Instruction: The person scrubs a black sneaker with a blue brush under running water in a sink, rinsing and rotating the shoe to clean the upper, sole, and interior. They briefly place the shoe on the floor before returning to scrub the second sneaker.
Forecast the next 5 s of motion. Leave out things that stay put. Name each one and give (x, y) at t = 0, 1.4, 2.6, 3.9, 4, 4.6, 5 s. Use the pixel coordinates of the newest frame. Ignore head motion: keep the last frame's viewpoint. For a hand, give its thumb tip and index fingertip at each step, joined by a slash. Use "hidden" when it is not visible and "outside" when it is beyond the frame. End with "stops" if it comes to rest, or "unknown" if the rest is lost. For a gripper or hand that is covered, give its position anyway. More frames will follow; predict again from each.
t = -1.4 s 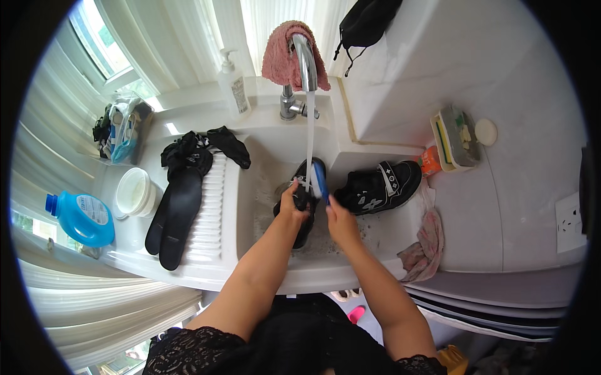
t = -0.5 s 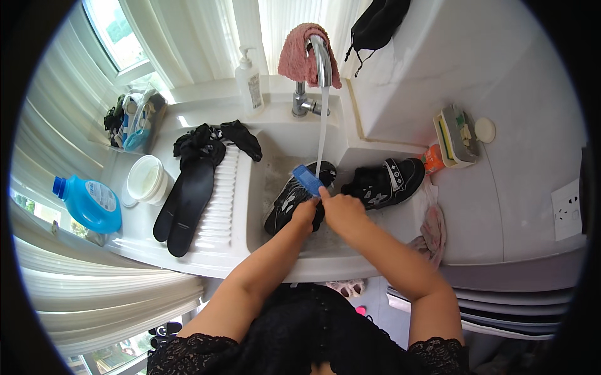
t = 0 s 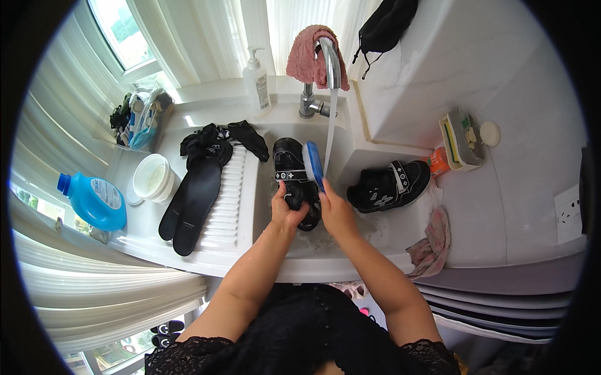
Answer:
black sneaker with patterned strap: (295, 182) (324, 193) (306, 220) (313, 214) (314, 213) (319, 200) (305, 189)
blue scrub brush: (316, 169) (362, 228) (295, 185) (351, 170) (353, 161) (350, 96) (347, 107)
left hand: (278, 179)/(292, 177) (308, 181)/(318, 180) (304, 230)/(296, 224) (312, 196)/(313, 200) (316, 195)/(315, 198) (319, 212)/(313, 211) (295, 190)/(298, 186)
right hand: (321, 195)/(323, 179) (365, 229)/(360, 226) (308, 198)/(303, 188) (357, 192)/(363, 188) (359, 183)/(364, 181) (338, 104)/(339, 105) (335, 115)/(337, 118)

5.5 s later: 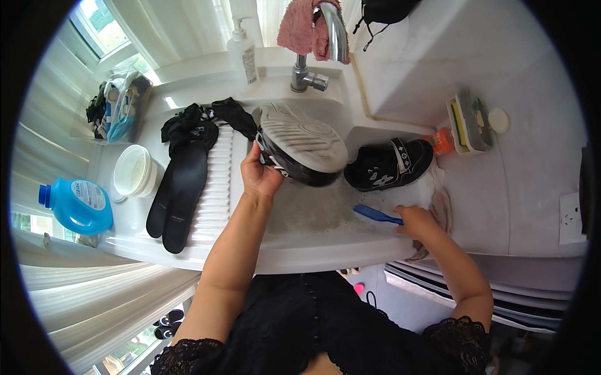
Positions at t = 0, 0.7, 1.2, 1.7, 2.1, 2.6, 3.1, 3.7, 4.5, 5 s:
black sneaker with patterned strap: (299, 150) (255, 171) (263, 167) (261, 163) (306, 148) (284, 155) (291, 137) (305, 176) (304, 170) (303, 155)
blue scrub brush: (378, 216) (402, 222) (402, 222) (402, 222) (402, 222) (402, 222) (402, 222) (402, 222) (394, 220) (379, 170)
left hand: (255, 140)/(271, 130) (241, 158)/(256, 144) (245, 153)/(260, 140) (255, 150)/(268, 139) (273, 163)/(294, 155) (288, 149)/(309, 154) (281, 124)/(302, 129) (292, 140)/(300, 161) (308, 147)/(302, 178) (296, 171)/(304, 170)
right hand: (397, 225)/(398, 215) (297, 176)/(294, 170) (295, 177)/(294, 170) (328, 205)/(321, 193) (315, 162)/(320, 135) (300, 152)/(314, 134) (307, 143)/(325, 123) (318, 160)/(310, 167) (405, 226)/(405, 218) (365, 191)/(365, 192)

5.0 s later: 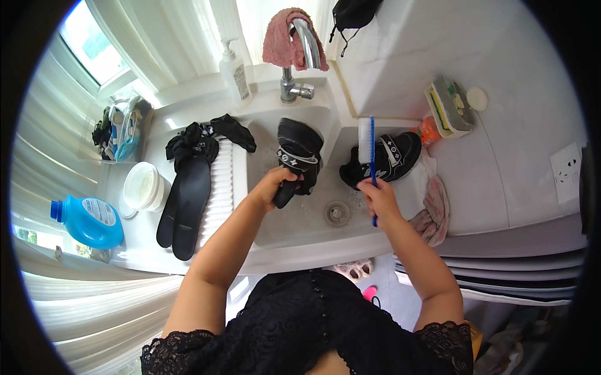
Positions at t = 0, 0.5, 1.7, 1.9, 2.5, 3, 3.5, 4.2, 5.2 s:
black sneaker with patterned strap: (299, 159) (279, 143) (298, 184) (294, 184) (302, 177) (303, 180) (298, 180) (296, 182) (289, 182)
blue scrub brush: (370, 164) (350, 154) (314, 160) (307, 161) (311, 153) (309, 152) (281, 102) (332, 148) (329, 139)
left hand: (293, 175)/(301, 173) (259, 175)/(278, 154) (290, 153)/(310, 164) (298, 158)/(308, 181) (309, 187)/(294, 186) (312, 188)/(299, 187) (308, 190)/(297, 194) (307, 194)/(293, 198) (299, 189)/(285, 195)
right hand: (361, 187)/(361, 188) (345, 146)/(326, 156) (302, 195)/(312, 169) (307, 191)/(311, 173) (332, 178)/(320, 162) (336, 169)/(324, 154) (308, 109)/(300, 101) (344, 145)/(333, 149) (337, 142)/(331, 138)

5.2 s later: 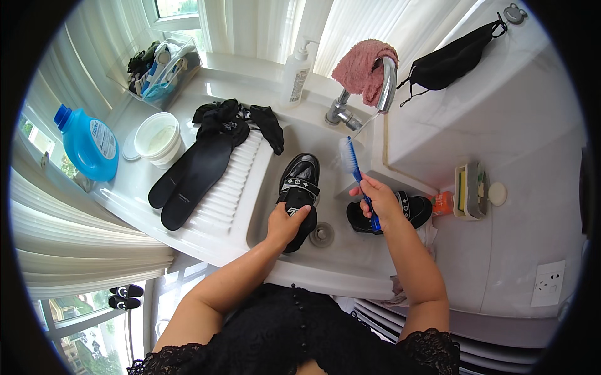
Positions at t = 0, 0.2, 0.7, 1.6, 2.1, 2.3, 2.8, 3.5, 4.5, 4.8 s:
black sneaker with patterned strap: (299, 197) (299, 197) (300, 197) (313, 195) (311, 195) (310, 196) (297, 196) (297, 201) (297, 160) (297, 163)
blue scrub brush: (357, 175) (358, 177) (358, 169) (332, 176) (335, 172) (331, 177) (334, 168) (338, 187) (354, 173) (322, 179)
left hand: (307, 208)/(289, 207) (307, 207)/(290, 207) (309, 207)/(292, 207) (323, 204)/(307, 198) (323, 201)/(304, 195) (323, 201)/(304, 194) (328, 209)/(312, 199) (320, 210)/(309, 206) (319, 181)/(320, 171) (317, 184)/(315, 185)
right hand: (362, 181)/(356, 174) (363, 185)/(358, 176) (365, 171)/(356, 168) (355, 198)/(348, 179) (355, 195)/(347, 178) (352, 196)/(343, 180) (348, 190)/(340, 174) (347, 208)/(345, 196) (353, 204)/(354, 184) (339, 209)/(338, 188)

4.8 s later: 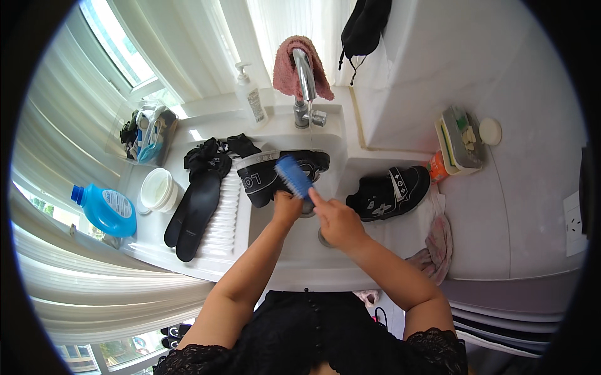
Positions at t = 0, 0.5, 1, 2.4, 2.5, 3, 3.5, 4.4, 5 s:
black sneaker with patterned strap: (279, 174) (282, 181) (284, 185) (317, 188) (314, 193) (319, 192) (307, 197) (317, 193) (305, 189)
blue scrub brush: (300, 182) (307, 173) (317, 165) (338, 139) (333, 141) (328, 150) (330, 153) (323, 148) (344, 154)
left hand: (303, 188)/(303, 190) (307, 191)/(308, 193) (301, 182)/(298, 174) (299, 191)/(290, 187) (302, 176)/(287, 158) (310, 173)/(306, 151) (320, 175)/(301, 152) (323, 160)/(302, 145) (314, 166)/(299, 143)
right hand: (326, 205)/(318, 186) (331, 196)/(328, 179) (331, 191)/(329, 175) (315, 167)/(339, 140) (313, 171)/(337, 143) (342, 175)/(339, 160) (344, 174)/(338, 160) (340, 170)/(333, 156) (360, 172)/(351, 157)

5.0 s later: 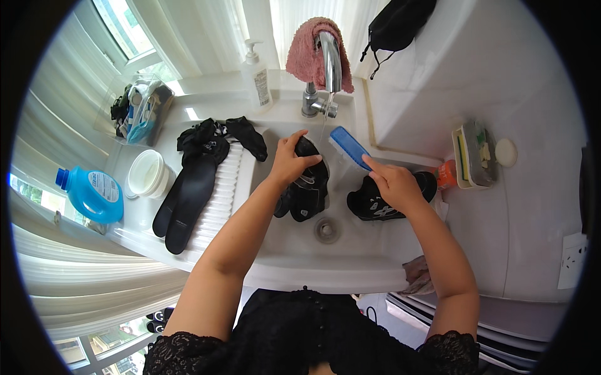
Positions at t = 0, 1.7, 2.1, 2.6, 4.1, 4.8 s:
black sneaker with patterned strap: (306, 184) (309, 191) (314, 192) (320, 198) (295, 191) (314, 186)
blue scrub brush: (354, 152) (328, 159) (340, 160) (338, 151) (327, 162) (337, 145)
left hand: (319, 160)/(304, 134) (321, 160)/(306, 138) (326, 162)/(308, 138) (337, 169)/(315, 150) (301, 168)/(306, 152) (335, 161)/(320, 136)
right hand: (369, 174)/(361, 156) (345, 180)/(338, 163) (360, 178)/(355, 163) (354, 171)/(348, 154) (339, 188)/(337, 168) (346, 169)/(344, 153)

